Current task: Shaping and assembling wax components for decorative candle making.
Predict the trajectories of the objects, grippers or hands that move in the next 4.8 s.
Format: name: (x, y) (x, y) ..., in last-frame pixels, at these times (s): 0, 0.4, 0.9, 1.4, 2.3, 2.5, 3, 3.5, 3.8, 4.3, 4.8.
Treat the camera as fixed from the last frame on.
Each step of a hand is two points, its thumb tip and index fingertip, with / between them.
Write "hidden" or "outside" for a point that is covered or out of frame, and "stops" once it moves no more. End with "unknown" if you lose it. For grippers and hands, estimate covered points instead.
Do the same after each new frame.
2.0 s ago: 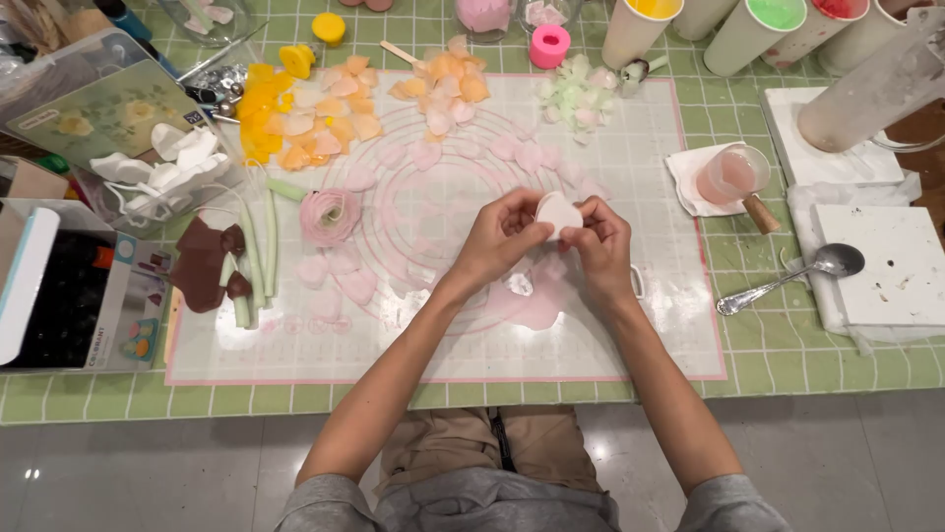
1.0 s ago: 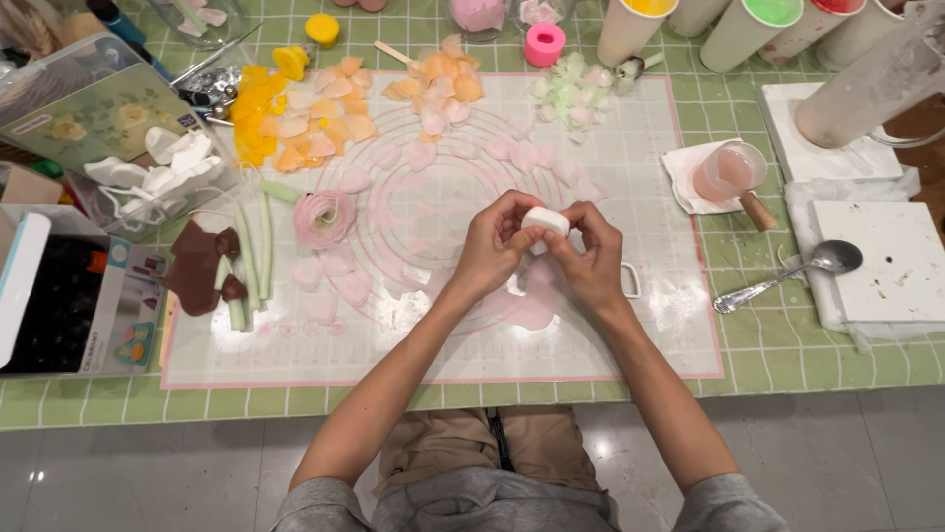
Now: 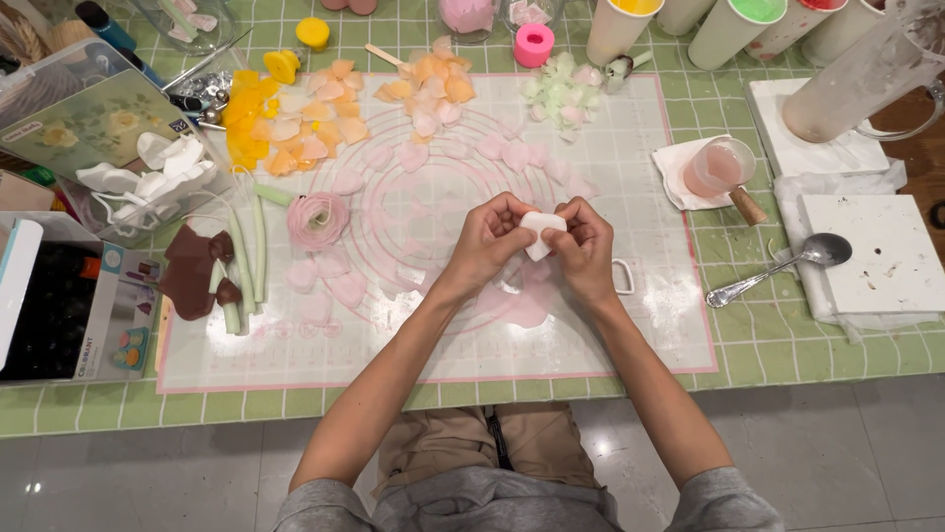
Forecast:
white petal veiner mold half: (542, 232) (542, 230) (542, 231) (586, 254) hidden hidden hidden (616, 343) (616, 343) (616, 343) (609, 329)
white petal veiner mold half: hidden hidden hidden hidden (666, 318) (668, 318) (664, 326) (681, 316) (686, 352) (696, 355) (680, 353)
thin pink wax petal: hidden hidden hidden hidden (669, 327) (672, 328) (667, 334) (671, 322) (671, 304) (701, 309) (682, 308)
left hand: (532, 233)/(534, 219) (535, 230)/(533, 223) (533, 231)/(531, 224) (563, 251)/(577, 228) (656, 320)/(660, 298) (656, 318)/(652, 307) (661, 328)/(658, 311) (654, 303)/(651, 298) (659, 284)/(656, 279) (619, 279)/(613, 264) (625, 344)/(633, 298)
right hand: (549, 229)/(556, 230) (550, 226)/(552, 230) (550, 226)/(554, 232) (592, 265)/(592, 220) (682, 329)/(662, 292) (679, 327)/(666, 290) (668, 340)/(668, 303) (683, 325)/(689, 288) (715, 315)/(696, 334) (709, 309)/(686, 303) (689, 312)/(679, 302)

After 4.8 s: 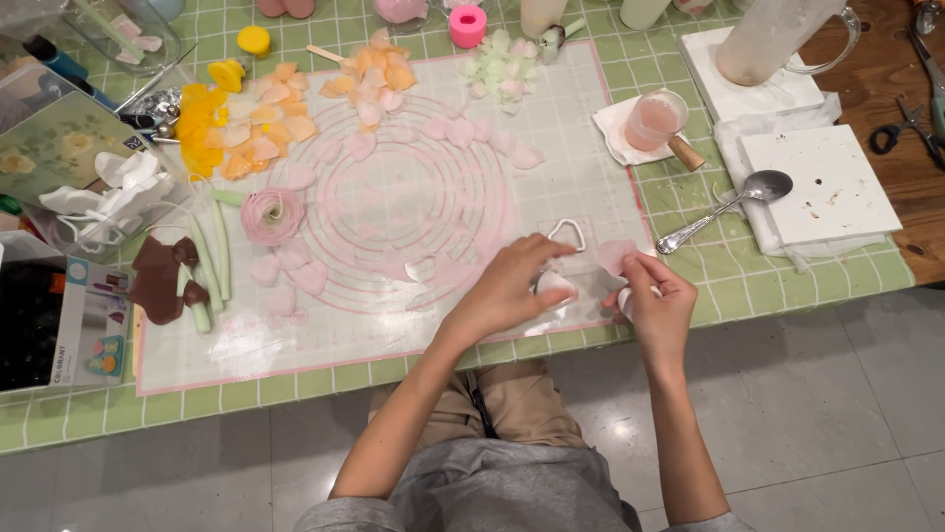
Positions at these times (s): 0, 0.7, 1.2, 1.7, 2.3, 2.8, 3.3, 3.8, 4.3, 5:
white petal veiner mold half: (626, 301) hidden hidden hidden (603, 274) (603, 273) (606, 275) (553, 250) (546, 244) hidden
white petal outline cutter: (567, 235) (567, 235) (567, 235) (567, 235) (567, 235) (560, 235) (480, 209) (491, 244) stops
thin pink wax petal: (617, 256) (566, 259) (560, 250) (507, 194) (456, 133) (418, 88) stops
left hand: (567, 297)/(571, 253) (556, 249)/(559, 255) (546, 245)/(549, 251) (503, 191)/(502, 196) (428, 83)/(421, 78) (567, 252)/(552, 218) (490, 239)/(490, 193) (493, 269)/(494, 230) (491, 263)/(488, 228) (492, 261)/(479, 249)
right hand: (628, 261)/(621, 254) (578, 280)/(583, 268) (579, 268)/(585, 254) (578, 250)/(583, 224) (607, 234)/(595, 234) (612, 232)/(601, 231) (605, 236)/(598, 233) (516, 257)/(511, 227) (510, 259)/(505, 228) (508, 257)/(508, 241)

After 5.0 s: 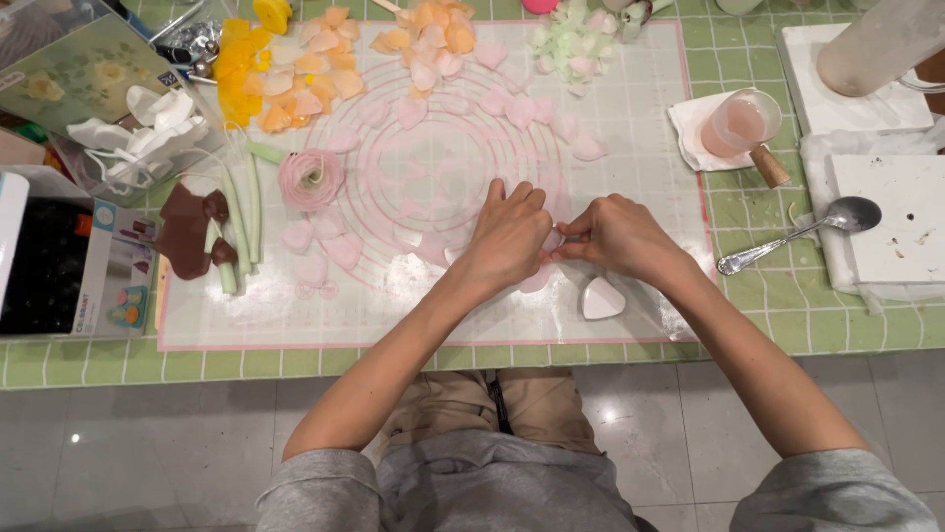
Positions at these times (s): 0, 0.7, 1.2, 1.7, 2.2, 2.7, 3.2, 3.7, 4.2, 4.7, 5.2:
left hand: (545, 258)/(534, 244) (527, 235)/(528, 223) (544, 224)/(538, 231) (540, 222)/(531, 231) (528, 241)/(537, 221) (542, 257)/(544, 236) (543, 260)/(553, 231) (538, 266)/(556, 230) (547, 259)/(546, 240) (541, 266)/(540, 243) (544, 255)/(535, 238)
right hand: (563, 256)/(564, 238) (559, 254)/(564, 235) (559, 253)/(561, 243) (559, 254)/(562, 239) (569, 262)/(567, 228) (560, 276)/(557, 227) (562, 274)/(565, 225) (565, 273)/(563, 224) (564, 270)/(567, 257) (562, 264)/(566, 256) (559, 261)/(564, 266)

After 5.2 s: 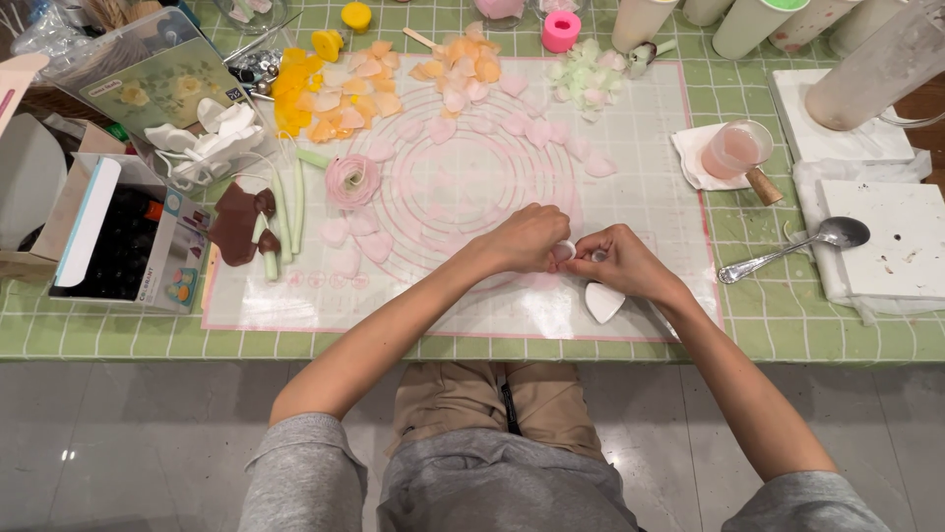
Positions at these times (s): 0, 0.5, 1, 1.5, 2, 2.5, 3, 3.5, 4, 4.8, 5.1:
white petal veiner mold half: hidden hidden hidden hidden hidden (618, 238) (628, 248) (638, 257) (648, 267) (699, 296) (710, 291)
white petal outline cutter: (563, 253) (567, 250) (572, 255) (571, 255) (564, 243) (565, 208) (576, 226) (584, 239) (583, 241) (649, 268) (652, 258)
thin pink wax petal: hidden (566, 252) (564, 253) (555, 252) (553, 244) (563, 208) (578, 223) (584, 238) (596, 238) (695, 241) (675, 237)
left hand: (556, 262)/(549, 247) (554, 263)/(546, 243) (565, 259)/(558, 244) (560, 257)/(549, 261) (561, 248)/(555, 251) (568, 212)/(573, 196) (587, 227)/(589, 212) (593, 245)/(593, 231) (593, 240)/(594, 228) (620, 243)/(651, 225) (667, 229)/(667, 232)
right hand: (571, 267)/(575, 273) (573, 266)/(577, 265) (571, 273)/(576, 265) (567, 279)/(572, 272) (567, 267)/(570, 263) (573, 248)/(572, 216) (585, 245)/(591, 207) (590, 258)/(598, 224) (611, 254)/(611, 231) (704, 257)/(691, 261) (685, 259)/(680, 255)

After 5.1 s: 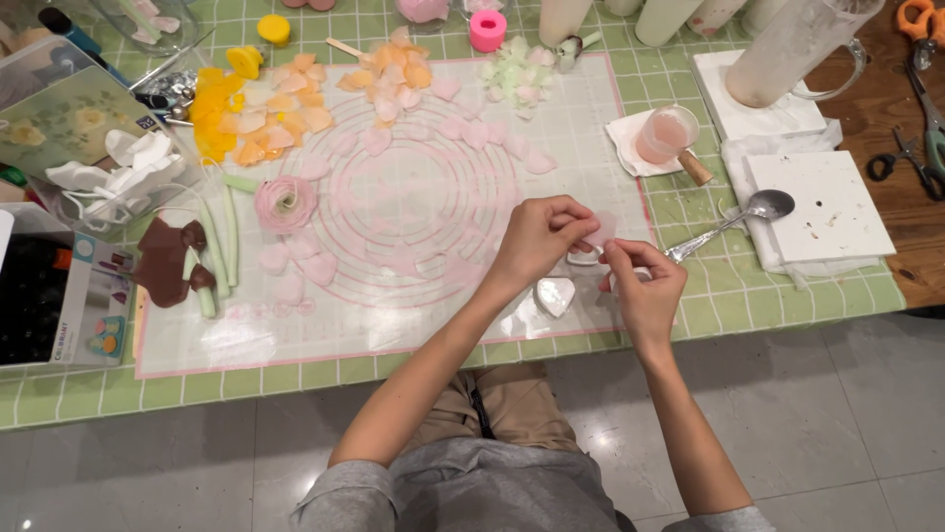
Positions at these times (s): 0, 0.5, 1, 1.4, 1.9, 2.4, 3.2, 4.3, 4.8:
white petal veiner mold half: (555, 296) (555, 296) (555, 296) (555, 296) (555, 296) (555, 296) (585, 250) (592, 253) (593, 256)
white petal veiner mold half: (638, 275) (633, 269) (582, 262) (567, 270) (571, 261) (591, 262) (594, 261) (589, 264) (586, 269)
thin pink wax petal: (600, 228) (581, 241) (559, 250) (562, 269) (568, 262) (588, 265) hidden hidden hidden
left hand: (591, 221)/(592, 224) (573, 230)/(573, 236) (553, 237)/(551, 237) (560, 261)/(550, 256) (566, 248)/(562, 238) (584, 248)/(582, 224) (581, 279)/(587, 227) (589, 282)/(602, 231) (588, 283)/(604, 234)
right hand: (612, 247)/(607, 244) (597, 234)/(597, 225) (615, 217)/(571, 207) (612, 214)/(565, 203) (593, 237)/(574, 210) (606, 249)/(586, 232) (613, 251)/(589, 231) stops

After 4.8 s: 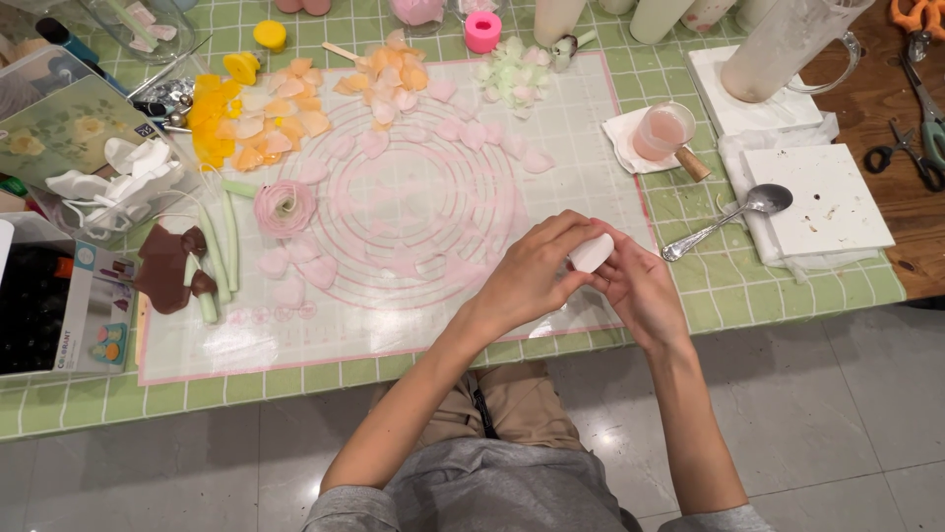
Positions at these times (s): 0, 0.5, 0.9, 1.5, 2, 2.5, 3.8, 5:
white petal veiner mold half: (592, 253) (586, 260) (566, 273) (559, 290) (496, 279) (456, 283) (492, 287) (520, 281)
white petal veiner mold half: (585, 265) (581, 270) (568, 285) (550, 279) (488, 270) (450, 270) (486, 274) (510, 274)
left hand: (587, 280)/(603, 230) (571, 276)/(573, 238) (560, 295)/(555, 272) (552, 290)/(554, 278) (493, 288)/(492, 263) (453, 282)/(455, 272) (492, 297)/(492, 279) (513, 297)/(515, 270)
right hand: (618, 245)/(592, 224) (586, 287)/(594, 243) (578, 295)/(579, 256) (570, 281)/(576, 272) (508, 275)/(515, 269) (477, 281)/(478, 263) (514, 294)/(507, 265) (534, 280)/(544, 274)

